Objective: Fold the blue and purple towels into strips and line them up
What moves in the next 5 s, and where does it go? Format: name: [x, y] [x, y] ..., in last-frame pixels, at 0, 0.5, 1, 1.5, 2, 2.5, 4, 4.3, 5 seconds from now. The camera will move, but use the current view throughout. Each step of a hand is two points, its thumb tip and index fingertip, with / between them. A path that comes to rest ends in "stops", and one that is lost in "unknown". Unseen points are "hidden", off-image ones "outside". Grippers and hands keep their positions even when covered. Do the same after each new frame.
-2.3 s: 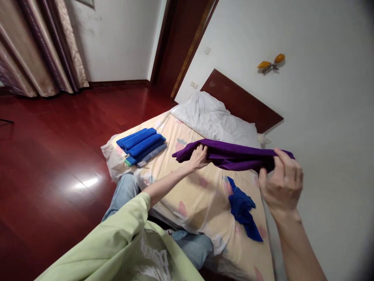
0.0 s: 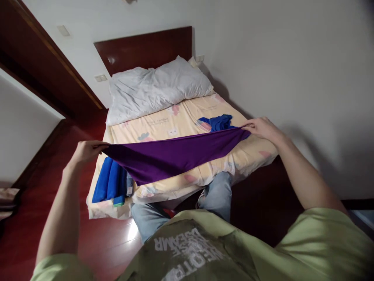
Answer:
purple towel: [172, 155] [176, 142] [171, 130] [185, 167] [183, 165] [184, 167] [181, 162] stops
left hand: [106, 147]/[109, 146] [113, 132]/[114, 131] [113, 146]/[115, 143] [145, 199]/[147, 199] [146, 166]/[147, 167] [149, 159]/[148, 160] [144, 150]/[142, 150] [142, 149]/[142, 149] [174, 151]/[172, 147]
right hand: [242, 128]/[243, 128] [232, 116]/[235, 120] unknown

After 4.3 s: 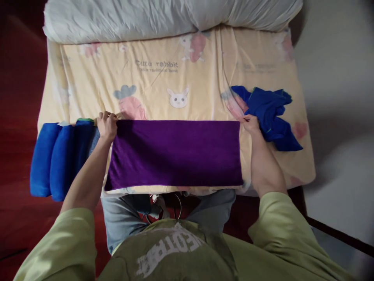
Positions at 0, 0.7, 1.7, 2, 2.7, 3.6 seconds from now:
left hand: [116, 119]/[117, 118] [170, 140]/[168, 129] [159, 157]/[155, 144] [167, 169]/[167, 156] [125, 172]/[118, 160] [119, 225]/[124, 217]
right hand: [239, 117]/[239, 119] [172, 139]/[174, 128] [182, 154]/[187, 142] [170, 167]/[173, 154] [235, 171]/[244, 162] [183, 210]/[181, 206]

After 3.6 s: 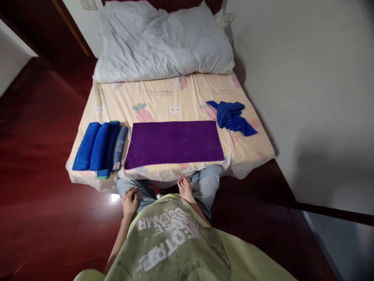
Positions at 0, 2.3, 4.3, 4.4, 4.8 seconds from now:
left hand: [136, 194]/[139, 192] [179, 124]/[175, 125] [176, 121]/[174, 123] stops
right hand: [185, 176]/[183, 175] [177, 162]/[176, 162] [177, 162]/[177, 163] unknown

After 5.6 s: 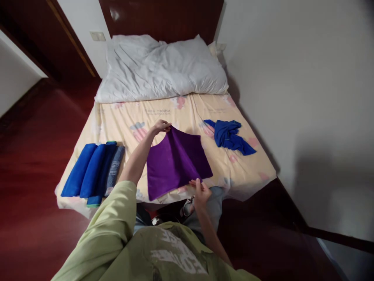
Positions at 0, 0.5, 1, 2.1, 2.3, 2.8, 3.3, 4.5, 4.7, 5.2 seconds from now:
purple towel: [177, 162] [185, 145] [175, 133] [167, 166] [162, 151] [162, 137] [163, 164] [165, 167] stops
left hand: [175, 125]/[170, 127] [144, 105]/[139, 106] [98, 68]/[91, 79] [108, 133]/[103, 132] [119, 118]/[113, 118] [127, 156]/[124, 156] [139, 185]/[138, 187] [140, 194]/[138, 195] stops
right hand: [197, 179]/[193, 181] [244, 138]/[241, 147] [263, 81]/[262, 95] [222, 126]/[228, 128] [202, 115]/[209, 119] [197, 148]/[202, 150] [188, 180]/[190, 182] [181, 144]/[179, 143] stops

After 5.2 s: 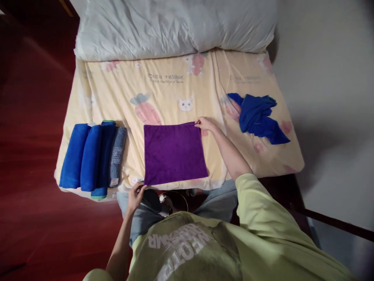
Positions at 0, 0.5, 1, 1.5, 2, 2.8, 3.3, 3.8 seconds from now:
left hand: [146, 185]/[146, 186] [145, 183]/[145, 185] [152, 144]/[151, 139] [153, 127]/[151, 126] [151, 126]/[148, 124] [148, 125]/[148, 121] [169, 136]/[163, 126] [163, 134]/[155, 126]
right hand: [193, 126]/[194, 125] [196, 121]/[195, 120] [186, 136]/[185, 128] [195, 125]/[196, 120] [197, 120]/[196, 120] [196, 119]/[197, 119] [184, 133]/[187, 123] [187, 135]/[192, 126]

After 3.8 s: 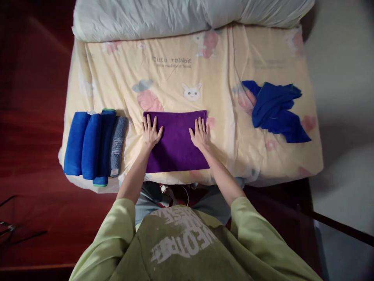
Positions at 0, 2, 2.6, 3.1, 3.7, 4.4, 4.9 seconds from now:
purple towel: [176, 141] [175, 148] stops
left hand: [164, 126]/[156, 116] [144, 179]/[144, 175] [143, 181]/[148, 177] [143, 180]/[149, 177] [142, 175]/[146, 170] [143, 166]/[144, 165] [143, 168]/[142, 167]
right hand: [190, 127]/[196, 117] [209, 175]/[211, 173] [205, 180]/[201, 174] [206, 179]/[199, 174] [208, 174]/[204, 169] [205, 166]/[206, 164] [205, 169]/[208, 166]

